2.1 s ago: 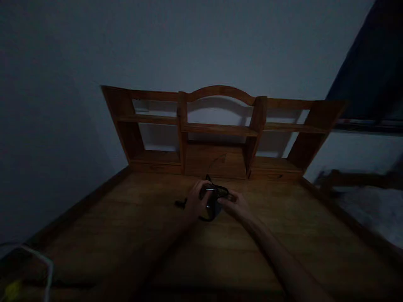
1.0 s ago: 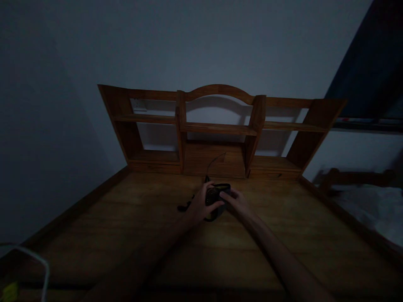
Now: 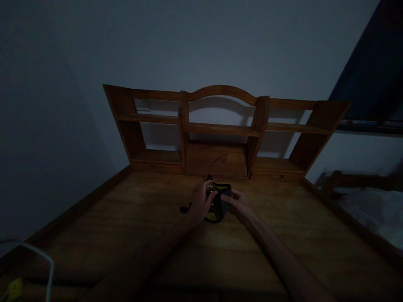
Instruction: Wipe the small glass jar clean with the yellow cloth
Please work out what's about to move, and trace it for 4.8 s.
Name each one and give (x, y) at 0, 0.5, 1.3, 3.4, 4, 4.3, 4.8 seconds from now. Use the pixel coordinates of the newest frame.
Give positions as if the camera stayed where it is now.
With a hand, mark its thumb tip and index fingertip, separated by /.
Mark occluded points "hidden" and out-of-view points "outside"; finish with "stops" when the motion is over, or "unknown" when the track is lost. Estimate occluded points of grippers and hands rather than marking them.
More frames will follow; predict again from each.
small clear glass jar: (213, 196) (213, 197) (211, 196) (201, 191) (210, 188) (209, 187) (212, 185)
left hand: (215, 191)/(214, 182) (209, 186)/(209, 180) (213, 189)/(212, 180) (199, 183)/(204, 183) (214, 196)/(208, 183) (213, 191)/(206, 177) (214, 188)/(214, 186)
right hand: (222, 197)/(221, 190) (225, 192)/(223, 191) (222, 196)/(221, 190) (230, 193)/(228, 190) (225, 193)/(224, 185) stops

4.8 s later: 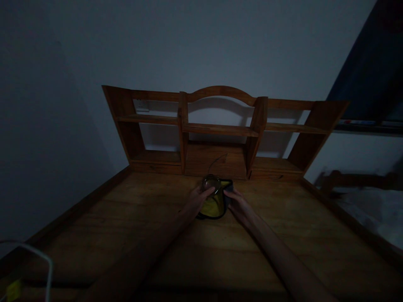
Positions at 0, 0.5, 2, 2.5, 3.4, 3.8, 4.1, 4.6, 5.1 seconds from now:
left hand: (214, 189)/(213, 186) (208, 183)/(209, 185) (210, 184)/(212, 188) (214, 186)/(213, 188) (216, 191)/(212, 187) (215, 192)/(212, 187) (216, 193)/(213, 185) stops

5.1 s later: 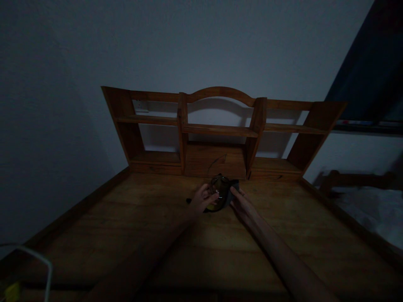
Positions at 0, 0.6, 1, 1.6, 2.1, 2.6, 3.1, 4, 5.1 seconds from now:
left hand: (219, 195)/(216, 189) (217, 192)/(214, 188) (218, 196)/(214, 189) (217, 193)/(214, 189) (215, 190)/(214, 187) (216, 191)/(214, 188) (217, 192)/(213, 189) (216, 191)/(213, 190) (212, 187)/(211, 184)

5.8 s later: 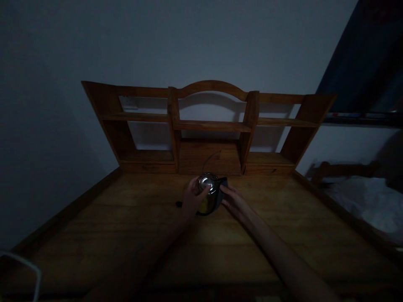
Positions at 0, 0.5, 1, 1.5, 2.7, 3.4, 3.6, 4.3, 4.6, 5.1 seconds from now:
left hand: (209, 186)/(202, 178) (205, 183)/(205, 181) (209, 185)/(202, 172) (209, 185)/(202, 172) (215, 194)/(206, 181) stops

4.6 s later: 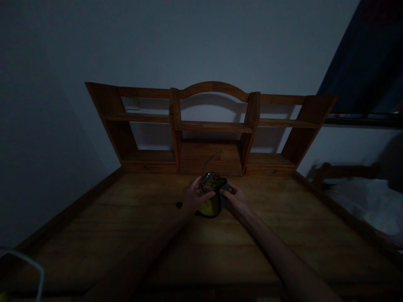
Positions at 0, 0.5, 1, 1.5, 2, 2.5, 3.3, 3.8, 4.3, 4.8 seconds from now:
small clear glass jar: (210, 183) (209, 183) (209, 183) (208, 182) (211, 185) (208, 182) (211, 185) (206, 188) (207, 192) (206, 192)
left hand: (214, 193)/(206, 177) (213, 192)/(206, 178) (212, 191)/(205, 177) (213, 191)/(204, 176) (218, 197)/(210, 177) (210, 186)/(207, 181) (215, 192)/(209, 179) (198, 180)/(205, 179) (199, 182)/(206, 178) (200, 183)/(207, 180)

